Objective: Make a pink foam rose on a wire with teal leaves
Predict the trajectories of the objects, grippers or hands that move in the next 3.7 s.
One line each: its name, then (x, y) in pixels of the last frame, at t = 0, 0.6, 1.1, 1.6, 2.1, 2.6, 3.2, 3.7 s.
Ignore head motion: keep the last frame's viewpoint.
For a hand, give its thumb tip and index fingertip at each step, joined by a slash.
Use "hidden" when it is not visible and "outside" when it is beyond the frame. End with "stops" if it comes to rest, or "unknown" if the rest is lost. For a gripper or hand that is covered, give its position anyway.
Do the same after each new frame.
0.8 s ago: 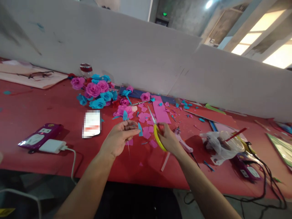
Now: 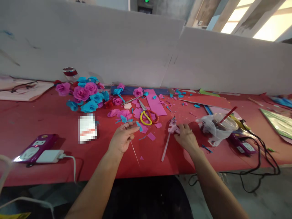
pink hot glue gun: (173, 127) (167, 147) (162, 146) (164, 144) (162, 145) (180, 128) stops
teal foam leaf: (139, 126) (146, 139) (145, 138) (145, 139) (146, 139) (144, 134) (138, 130) (150, 127)
pink foam rose on wire: (123, 115) (134, 127) (136, 127) (134, 127) (134, 127) (128, 123) (120, 116) (129, 116)
left hand: (140, 128)/(136, 124) (147, 140)/(145, 140) (147, 140)/(146, 140) (146, 140)/(145, 140) (147, 140)/(146, 140) (145, 134)/(142, 135) (140, 131)/(137, 130) (138, 127)/(138, 129)
right hand: (178, 134)/(178, 127) (165, 151)/(158, 143) (160, 151)/(154, 143) (162, 148)/(157, 142) (160, 150)/(153, 142) (176, 128)/(176, 129) (152, 127)/(147, 126) (150, 122)/(147, 123)

